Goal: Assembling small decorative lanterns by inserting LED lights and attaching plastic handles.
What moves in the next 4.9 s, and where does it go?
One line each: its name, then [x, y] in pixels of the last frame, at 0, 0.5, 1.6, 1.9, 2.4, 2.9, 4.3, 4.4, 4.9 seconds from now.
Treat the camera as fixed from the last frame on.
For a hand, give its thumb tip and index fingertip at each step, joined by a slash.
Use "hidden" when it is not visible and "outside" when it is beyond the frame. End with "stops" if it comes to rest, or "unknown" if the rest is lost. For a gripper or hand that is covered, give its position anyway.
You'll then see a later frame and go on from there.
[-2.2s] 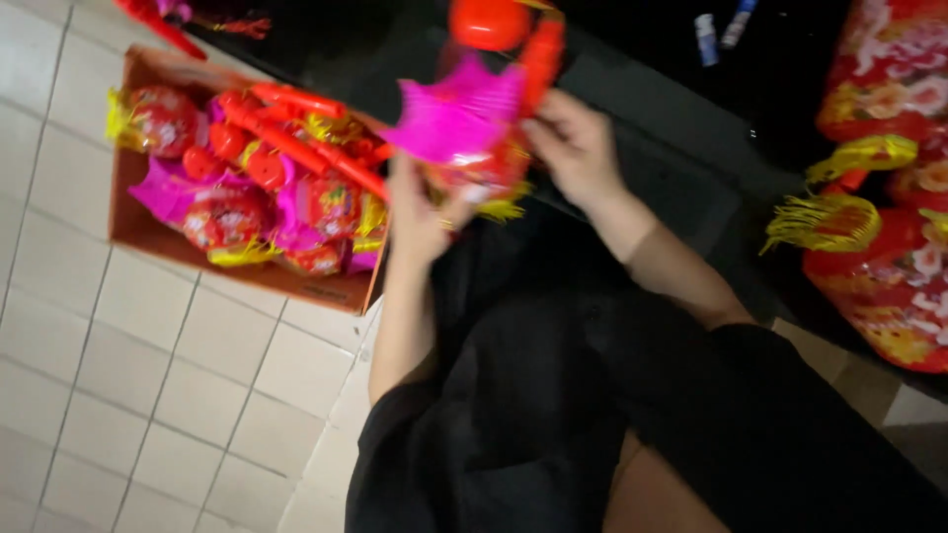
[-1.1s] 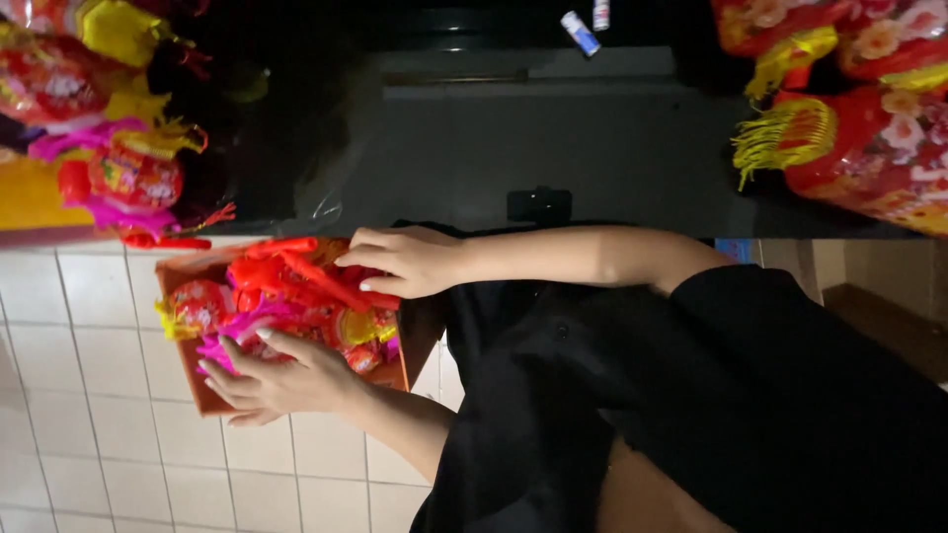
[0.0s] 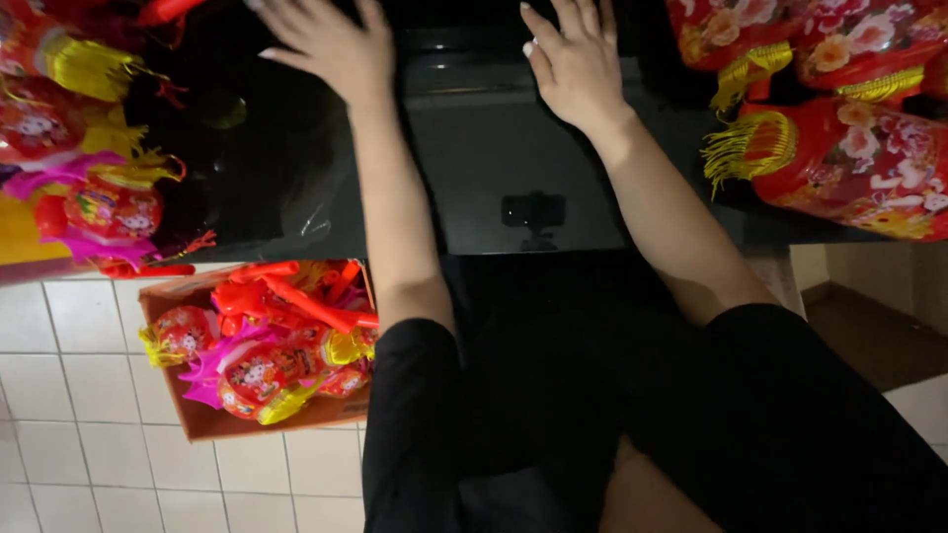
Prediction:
small red lantern with magenta roof: [24, 37] [24, 37] outside outside [429, 18] [514, 17] [561, 47] [573, 28] [554, 65]
red plastic tube handle: [170, 7] [170, 7] outside outside [573, 101] [655, 10] outside outside outside
right hand: [528, 41]/[521, 5] [520, 46]/[517, 5] [516, 45]/[514, 8] [509, 45]/outside [524, 96]/outside outside [610, 81]/outside [613, 68]/outside [593, 101]/[571, 22]

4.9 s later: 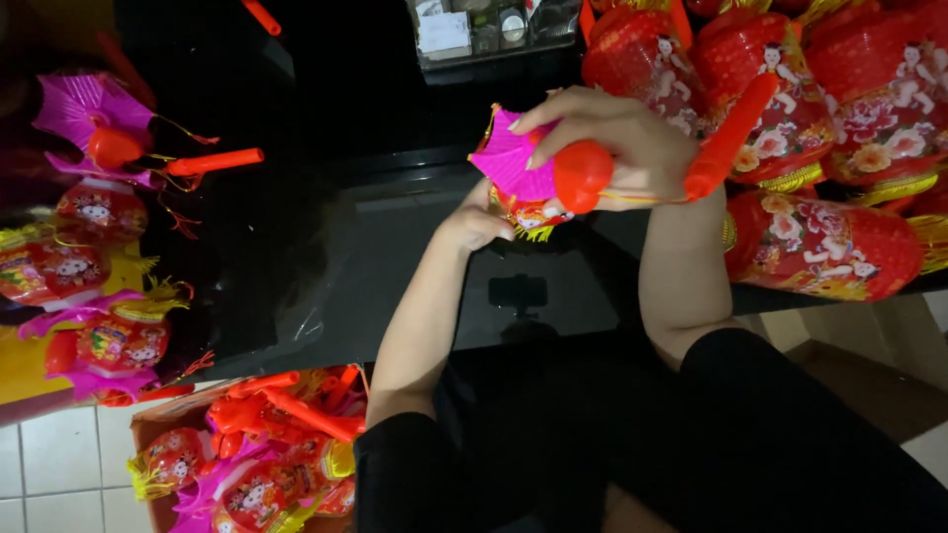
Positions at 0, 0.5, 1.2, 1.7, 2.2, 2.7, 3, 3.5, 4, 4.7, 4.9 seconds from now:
small red lantern with magenta roof: [527, 185] [521, 180] [534, 207] [518, 185] [501, 163] [417, 158] [406, 193] [399, 203] stops
red plastic tube handle: [730, 136] [727, 136] [714, 128] [704, 135] [787, 127] [739, 139] [612, 156] [573, 201] [555, 180] [542, 182] [527, 165]
left hand: [515, 232]/[535, 161] [540, 237]/[557, 193] [471, 183]/[505, 132] [480, 193]/[510, 148] [461, 189]/[488, 144] [394, 168]/[401, 128] [375, 173]/[385, 181] [438, 220]/[440, 227] [524, 163]/[529, 195] [517, 164]/[520, 148] [508, 150]/[512, 142]
right hand: [563, 212]/[537, 158] [553, 193]/[530, 153] [553, 216]/[519, 172] [537, 211]/[505, 132] [584, 120]/[572, 57] [632, 154]/[624, 136] [561, 152]/[548, 133] [560, 263]/[534, 183] [557, 220]/[537, 164] [553, 180]/[538, 197] [551, 181]/[533, 179]

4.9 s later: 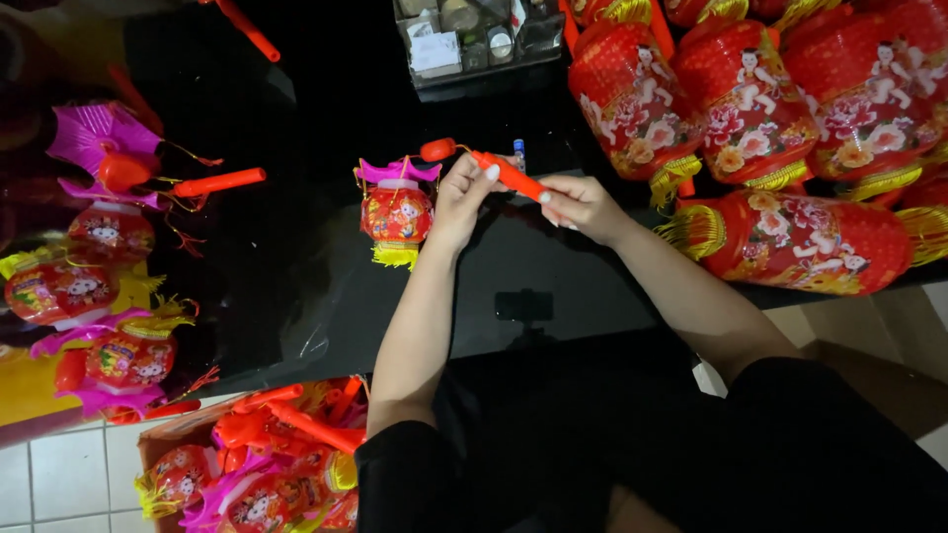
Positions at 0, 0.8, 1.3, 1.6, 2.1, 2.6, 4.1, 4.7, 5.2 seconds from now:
left hand: [498, 167]/[502, 159] [500, 176]/[498, 200] [483, 174]/[484, 208] [480, 165]/[481, 204] [472, 158]/[479, 198] stops
right hand: [541, 195]/[524, 194] [553, 180]/[550, 193] [550, 178]/[558, 215] [544, 193]/[563, 204] [553, 181]/[557, 199] [554, 181]/[558, 208] [545, 186]/[548, 178] stops

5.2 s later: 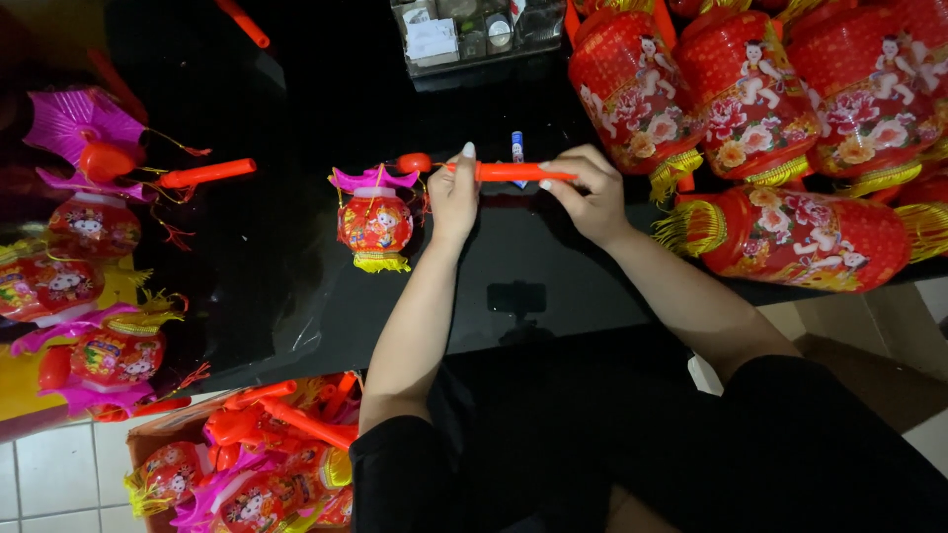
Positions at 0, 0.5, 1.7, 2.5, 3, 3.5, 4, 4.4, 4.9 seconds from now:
red plastic tube handle: [521, 172] [540, 148] [487, 182] [508, 205] [514, 209] [512, 206] [504, 194] stops
blue and white battery: [518, 179] [518, 179] [516, 180] [559, 158] [553, 157] [543, 161] hidden hidden hidden
blue and white battery: [517, 147] [517, 147] [517, 147] [517, 147] [517, 147] [517, 147] [526, 158] [532, 165] [548, 147]
left hand: [469, 148]/[474, 186] [469, 155]/[491, 155] [504, 167]/[496, 180] [528, 204]/[513, 209] [532, 216]/[514, 216] [528, 211]/[517, 205] [525, 197]/[513, 195] [523, 191]/[509, 194] [522, 187]/[507, 192]
right hand: [546, 177]/[544, 166] [561, 159]/[570, 149] [498, 178]/[510, 171] [568, 146]/[571, 128] [564, 140]/[566, 127] [547, 153]/[541, 142] [520, 162]/[514, 129] [525, 168]/[522, 146] [552, 137]/[554, 117]

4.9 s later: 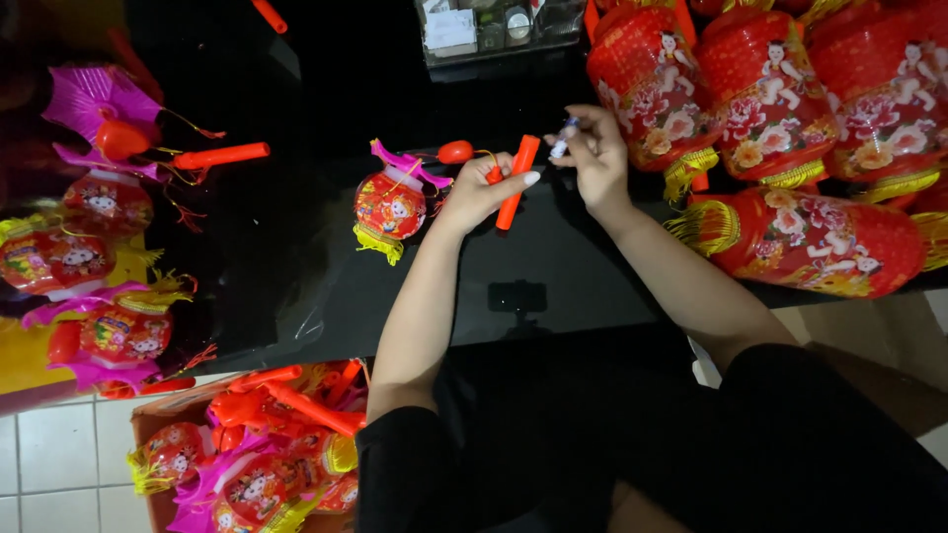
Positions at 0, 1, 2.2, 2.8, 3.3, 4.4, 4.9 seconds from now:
red plastic tube handle: [517, 184] [526, 197] [510, 166] [526, 160] stops
blue and white battery: [564, 139] [558, 155] [503, 126] [496, 134] hidden hidden hidden
left hand: [537, 179]/[521, 183] [550, 206]/[536, 197] [524, 165]/[517, 161] [484, 136]/[487, 110] [484, 139]/[480, 119] [498, 139]/[493, 119] [500, 144]/[490, 135]
right hand: [568, 130]/[570, 110] [569, 135]/[572, 128] [515, 193]/[519, 140] [531, 170]/[523, 146] [522, 176]/[523, 152] [528, 175]/[530, 160] [524, 178]/[529, 161]

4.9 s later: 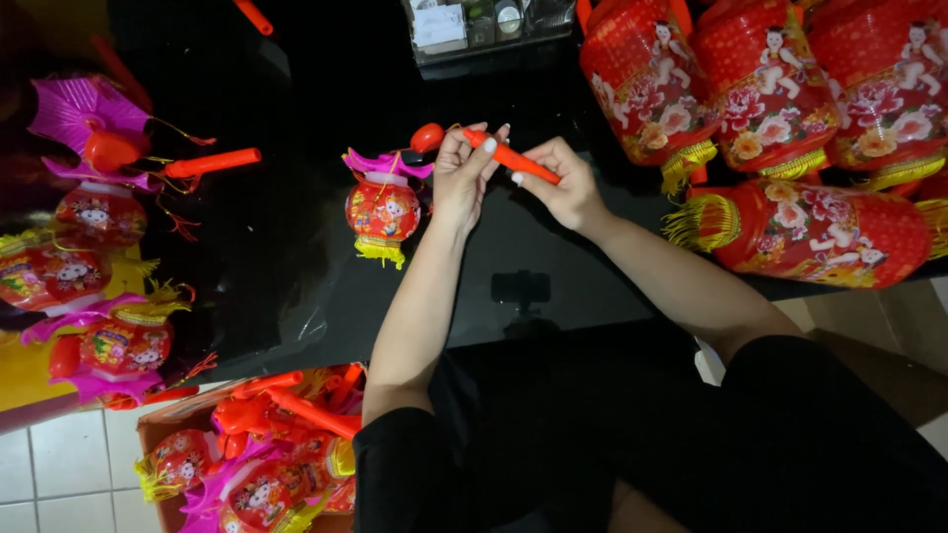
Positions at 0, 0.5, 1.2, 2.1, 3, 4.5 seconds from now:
left hand: [492, 142]/[482, 133] [499, 143]/[490, 123] [500, 146]/[498, 120] [503, 153]/[501, 120] [509, 158]/[500, 129] [508, 159]/[501, 128]
right hand: [518, 175]/[523, 158] [519, 175]/[524, 159] [520, 171]/[518, 169] [528, 161]/[516, 170] [532, 159]/[518, 152] [519, 177]/[510, 166]

